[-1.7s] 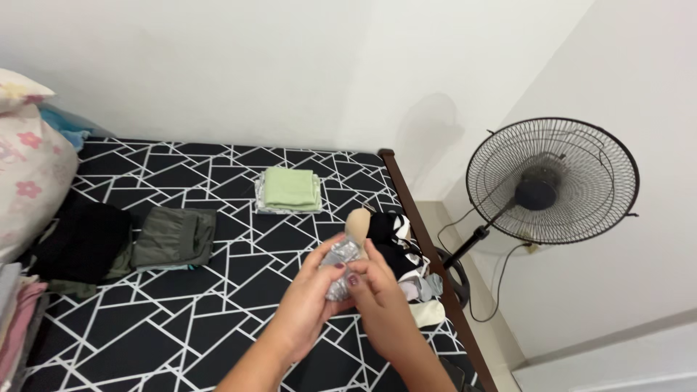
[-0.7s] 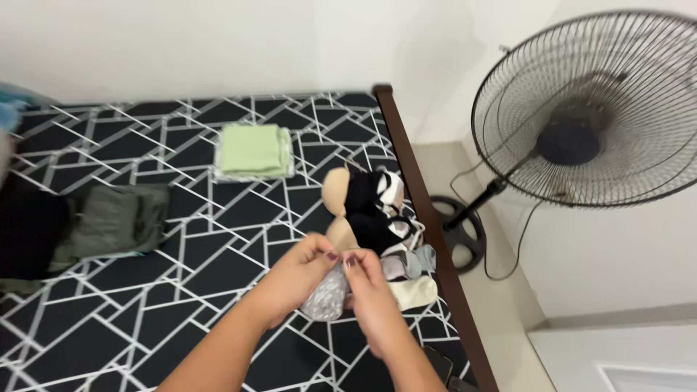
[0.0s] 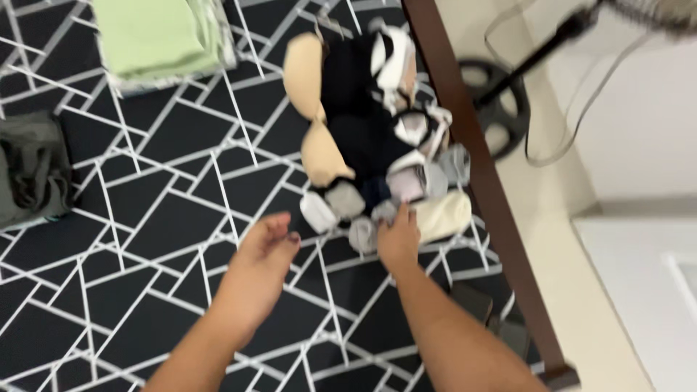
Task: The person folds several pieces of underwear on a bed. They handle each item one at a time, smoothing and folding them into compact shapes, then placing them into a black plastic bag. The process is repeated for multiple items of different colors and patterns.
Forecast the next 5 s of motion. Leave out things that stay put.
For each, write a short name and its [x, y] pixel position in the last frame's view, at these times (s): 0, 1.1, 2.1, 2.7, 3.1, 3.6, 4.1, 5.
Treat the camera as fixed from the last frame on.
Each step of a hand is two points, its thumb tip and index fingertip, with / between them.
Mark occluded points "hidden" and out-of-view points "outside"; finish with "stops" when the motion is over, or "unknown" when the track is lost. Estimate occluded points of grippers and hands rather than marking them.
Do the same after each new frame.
left hand: [293, 238]/[287, 219] outside outside unknown
right hand: [383, 221]/[406, 202] outside outside unknown

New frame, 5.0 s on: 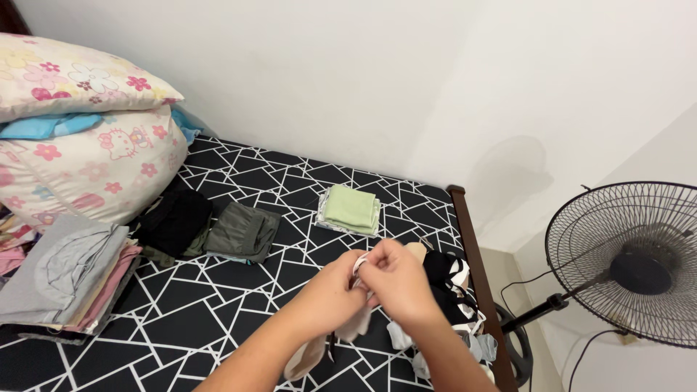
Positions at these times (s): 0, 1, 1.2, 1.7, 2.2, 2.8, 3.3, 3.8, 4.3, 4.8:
pale pink underwear: [351, 310] [359, 279] [360, 285] [373, 313] [390, 255] [416, 284] [419, 305] [365, 292] [328, 286] [338, 287]
left hand: [362, 292]/[372, 261] [275, 286]/[284, 281] [288, 303]/[300, 293] [313, 313]/[309, 302] [315, 257]/[304, 254] [330, 316]/[329, 238] [428, 271]/[442, 254] [401, 226]/[412, 237] [293, 200]/[316, 212] [276, 255]/[285, 225]
right hand: [363, 263]/[368, 267] [461, 250]/[456, 231] [464, 251]/[465, 231] [475, 234]/[467, 228] [501, 208]/[503, 206] [451, 186]/[433, 164] [464, 222]/[449, 202] [448, 219]/[431, 222] [384, 281]/[348, 278] [417, 266]/[402, 258]

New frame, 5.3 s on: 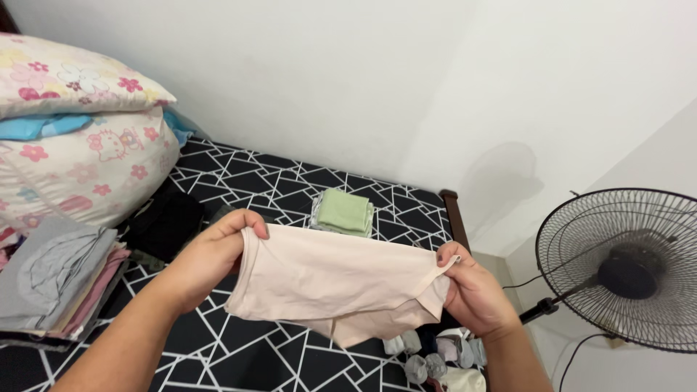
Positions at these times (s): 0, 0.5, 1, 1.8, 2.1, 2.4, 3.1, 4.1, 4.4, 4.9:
pale pink underwear: [338, 283] [332, 345] [325, 307] [329, 315] [326, 294] [327, 287] [328, 276] [331, 292] [327, 288] [329, 299]
left hand: [251, 238]/[265, 237] [283, 336]/[285, 325] [302, 291]/[300, 281] [283, 336]/[294, 330] [293, 284]/[298, 296] [302, 284]/[299, 287] [306, 273]/[299, 276] [297, 290]/[304, 288] [290, 293]/[299, 284] [300, 292]/[292, 286]
right hand: [442, 259]/[443, 260] [398, 323]/[392, 318] [364, 285]/[364, 281] [371, 326]/[360, 317] [369, 298]/[366, 303] [363, 296]/[364, 299] [352, 291]/[350, 274] [328, 314]/[321, 307] [335, 308]/[330, 294] [344, 320]/[353, 316]

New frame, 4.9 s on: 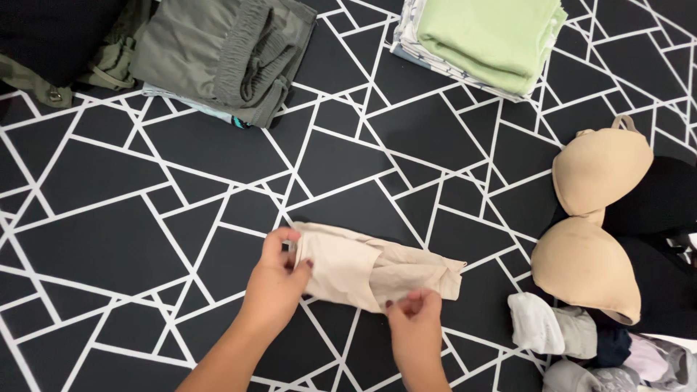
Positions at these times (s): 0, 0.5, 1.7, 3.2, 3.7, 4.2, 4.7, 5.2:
pale pink underwear: [370, 270] [374, 262] [366, 252] [368, 247] [382, 252] [382, 251] [347, 239] [346, 241]
left hand: [309, 260]/[298, 236] [323, 297]/[328, 267] [317, 246]/[326, 225] [325, 219]/[330, 200] [357, 251]/[367, 238] [365, 263]/[370, 258] [339, 229]/[341, 231] [328, 229]/[322, 203]
right hand: [390, 306]/[408, 300] [379, 298]/[380, 291] [361, 254]/[366, 232] [408, 250]/[441, 227] [441, 270]/[452, 271] [441, 257]/[457, 258] [347, 263]/[344, 240] [356, 250]/[377, 219]

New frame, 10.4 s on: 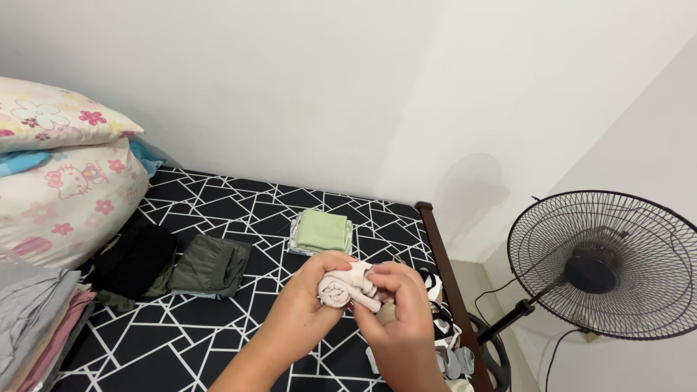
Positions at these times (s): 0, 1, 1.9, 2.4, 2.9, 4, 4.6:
pale pink underwear: [348, 287] [344, 288] [355, 290] [358, 287] [355, 272] [377, 282] [371, 257]
left hand: [347, 295]/[350, 270] [353, 302]/[343, 287] [324, 258]/[343, 264] [348, 281]/[337, 288] [353, 271]/[343, 274] [353, 304]/[354, 287] [366, 281]/[361, 273]
right hand: [358, 304]/[373, 279] [359, 292]/[360, 278] [351, 305]/[344, 276] [359, 301]/[352, 275] [357, 281]/[368, 267] [375, 281]/[379, 257] [369, 263]/[377, 244]

